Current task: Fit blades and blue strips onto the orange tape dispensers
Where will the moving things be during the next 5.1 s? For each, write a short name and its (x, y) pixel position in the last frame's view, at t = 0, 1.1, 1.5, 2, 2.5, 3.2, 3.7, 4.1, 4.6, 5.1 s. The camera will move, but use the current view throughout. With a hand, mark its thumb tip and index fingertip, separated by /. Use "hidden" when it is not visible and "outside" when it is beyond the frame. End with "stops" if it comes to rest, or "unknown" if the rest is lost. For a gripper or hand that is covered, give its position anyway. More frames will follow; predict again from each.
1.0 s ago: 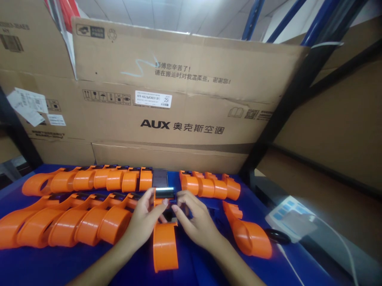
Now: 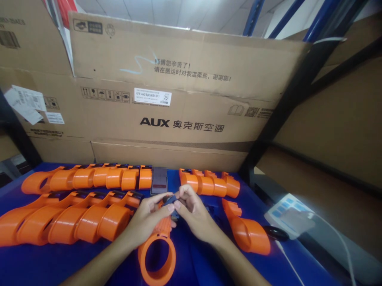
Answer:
orange tape dispenser: (158, 245) (157, 230) (172, 235) (176, 243) (179, 216) (179, 218) (176, 212) (169, 197) (168, 195) (164, 196)
blue end cap: (170, 203) (161, 192) (164, 194) (164, 201) (161, 197) hidden hidden hidden hidden hidden
blue plastic strip: hidden (187, 194) (187, 207) (181, 203) (187, 196) (180, 201) (181, 200) (179, 204) (177, 205) (179, 200)
left hand: (175, 205)/(177, 193) (162, 189)/(167, 186) (165, 195)/(169, 189) (166, 202)/(172, 193) (165, 198)/(160, 184) (169, 206)/(162, 187) (167, 208)/(160, 184) (165, 203)/(161, 183) (166, 199)/(158, 188) (162, 199)/(161, 179)
right hand: (175, 200)/(179, 198) (191, 193)/(189, 190) (184, 189)/(185, 184) (180, 204)/(173, 190) (187, 201)/(184, 179) (180, 207)/(176, 191) (177, 208)/(176, 188) (174, 214)/(178, 187) (172, 215)/(175, 188) (176, 210)/(180, 180)

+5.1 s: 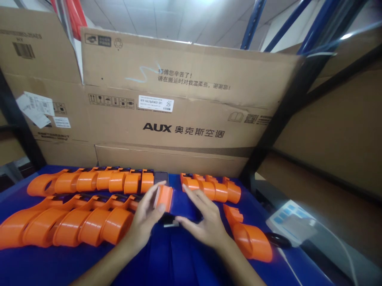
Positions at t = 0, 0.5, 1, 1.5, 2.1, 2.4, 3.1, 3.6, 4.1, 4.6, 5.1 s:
orange tape dispenser: (167, 200) (180, 217) (167, 202) (178, 185) (177, 187) (176, 188) (178, 185) stops
orange tape dispenser: (249, 238) (249, 238) (249, 238) (249, 238) (249, 238) (249, 238) (242, 238) (190, 213) (155, 214) (166, 231) (164, 232)
small metal blade: (171, 226) (171, 226) (171, 226) (171, 226) (171, 226) (171, 226) (171, 226) (171, 226) (171, 226) (178, 218) (182, 193)
blue plastic strip: (181, 204) (174, 197) (163, 182) hidden hidden hidden hidden hidden hidden hidden hidden
left hand: (165, 203)/(163, 184) (165, 196)/(157, 180) (152, 185)/(149, 180) (154, 188)/(156, 182) (157, 190)/(159, 186) (160, 192)/(161, 189) (164, 197)/(166, 196) (169, 201)/(169, 187) (154, 187)/(158, 194) (164, 196)/(165, 197) (165, 195)/(164, 194)
right hand: (178, 214)/(182, 185) (197, 193)/(174, 195) (178, 222)/(174, 195) (180, 196)/(183, 176) (181, 196)/(179, 177) (181, 198)/(181, 177) (234, 218)/(233, 220) (190, 204)/(188, 203) (179, 209)/(177, 214) (185, 220)/(182, 224) (187, 195)/(188, 199)

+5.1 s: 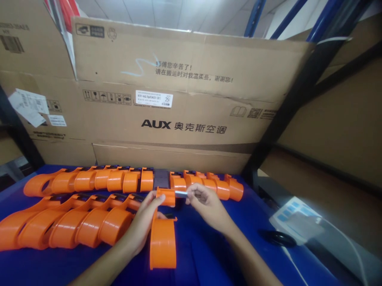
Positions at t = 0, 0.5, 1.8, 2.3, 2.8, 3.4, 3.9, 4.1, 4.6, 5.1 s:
orange tape dispenser: (163, 234) (160, 233) (162, 225) (163, 229) (162, 230) (167, 239) stops
small metal blade: (182, 193) (183, 189) (170, 183) (164, 185) (161, 184) (167, 189) (170, 191) stops
black roller: (170, 216) (170, 216) hidden hidden (170, 209) (171, 195) stops
blue end cap: hidden hidden hidden hidden hidden hidden hidden hidden (195, 211) (186, 209)
left hand: (165, 194)/(164, 193) (164, 193)/(162, 193) (161, 190)/(161, 187) (162, 193)/(162, 186) (161, 192)/(159, 189) (171, 202)/(169, 190) (171, 203)/(172, 192) stops
right hand: (188, 194)/(188, 198) (186, 188)/(187, 192) (182, 192)/(177, 181) (176, 201)/(170, 189) (178, 210)/(175, 209) (179, 201)/(173, 190) (186, 193)/(181, 190) (202, 202)/(205, 210) (197, 213)/(198, 216) (186, 216)/(184, 207)

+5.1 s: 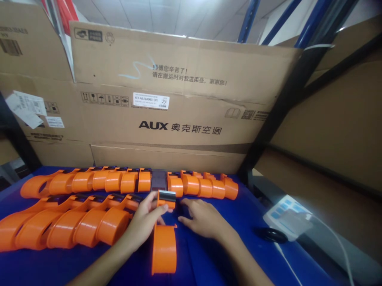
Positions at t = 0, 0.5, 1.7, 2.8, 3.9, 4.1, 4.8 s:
orange tape dispenser: (164, 238) (162, 238) (161, 237) (160, 249) (157, 241) stops
blue end cap: (183, 208) (180, 207) (175, 200) (176, 195) (165, 198) (168, 203) (164, 199)
blue plastic strip: hidden hidden hidden hidden (186, 250) (188, 218) (178, 209)
left hand: (169, 203)/(168, 193) (168, 201)/(166, 192) (167, 199)/(165, 192) (173, 211)/(167, 188) (163, 195)/(169, 201) (166, 200)/(173, 203) (163, 196)/(173, 196)
right hand: (182, 215)/(181, 206) (180, 211)/(175, 209) (178, 204)/(179, 209) (179, 198)/(172, 188) (190, 228)/(195, 233) (189, 205)/(191, 211) (178, 195)/(172, 199)

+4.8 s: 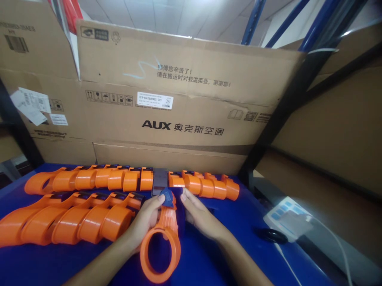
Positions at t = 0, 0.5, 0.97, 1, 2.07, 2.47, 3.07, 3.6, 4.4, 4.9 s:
orange tape dispenser: (162, 241) (178, 219) (179, 216) (179, 216) (166, 195) (165, 194) (185, 229) (179, 205) (263, 230) (256, 236)
black roller: hidden hidden hidden hidden hidden hidden (165, 194) (152, 180) hidden hidden
blue plastic strip: (181, 208) (178, 194) (178, 194) (178, 194) (177, 207) (176, 206) (178, 202) (163, 188) hidden hidden
left hand: (166, 195)/(176, 195) (164, 195)/(163, 188) (165, 196)/(162, 186) (165, 196)/(162, 186) (167, 202)/(160, 187) (165, 201)/(159, 188) (167, 207)/(165, 185) (156, 186)/(153, 188) (152, 188)/(167, 201) (155, 190)/(168, 204)
right hand: (180, 194)/(174, 198) (182, 199)/(181, 189) (181, 199)/(180, 189) (181, 200)/(180, 189) (175, 214)/(177, 193) (174, 216)/(176, 192) (189, 196)/(176, 202) (181, 230)/(182, 189) (256, 216)/(268, 229) (228, 203)/(233, 186)

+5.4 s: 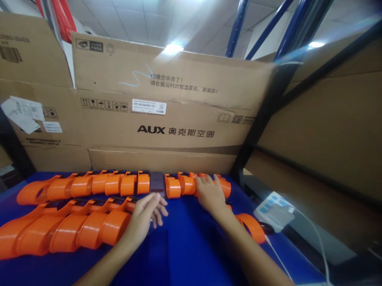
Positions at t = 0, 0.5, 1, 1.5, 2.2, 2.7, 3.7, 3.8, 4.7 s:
orange tape dispenser: (202, 182) (201, 176) (155, 206) (151, 207) (152, 208) (152, 209) (158, 215) stops
small metal blade: hidden hidden hidden hidden (166, 212) (167, 209) (177, 186) stops
left hand: (159, 192)/(165, 202) (163, 196)/(165, 196) (151, 187)/(147, 179) (147, 187)/(147, 180) (149, 187)/(147, 180) (150, 188)/(147, 181) (157, 194)/(157, 188) (158, 194)/(158, 188) (156, 190)/(159, 193)
right hand: (203, 190)/(197, 180) (204, 185)/(200, 167) (159, 231)/(157, 198) (155, 222)/(149, 222) (167, 210)/(163, 207) (174, 206)/(168, 206) (183, 180)/(186, 176) (184, 180)/(186, 176) (182, 182)/(183, 179)

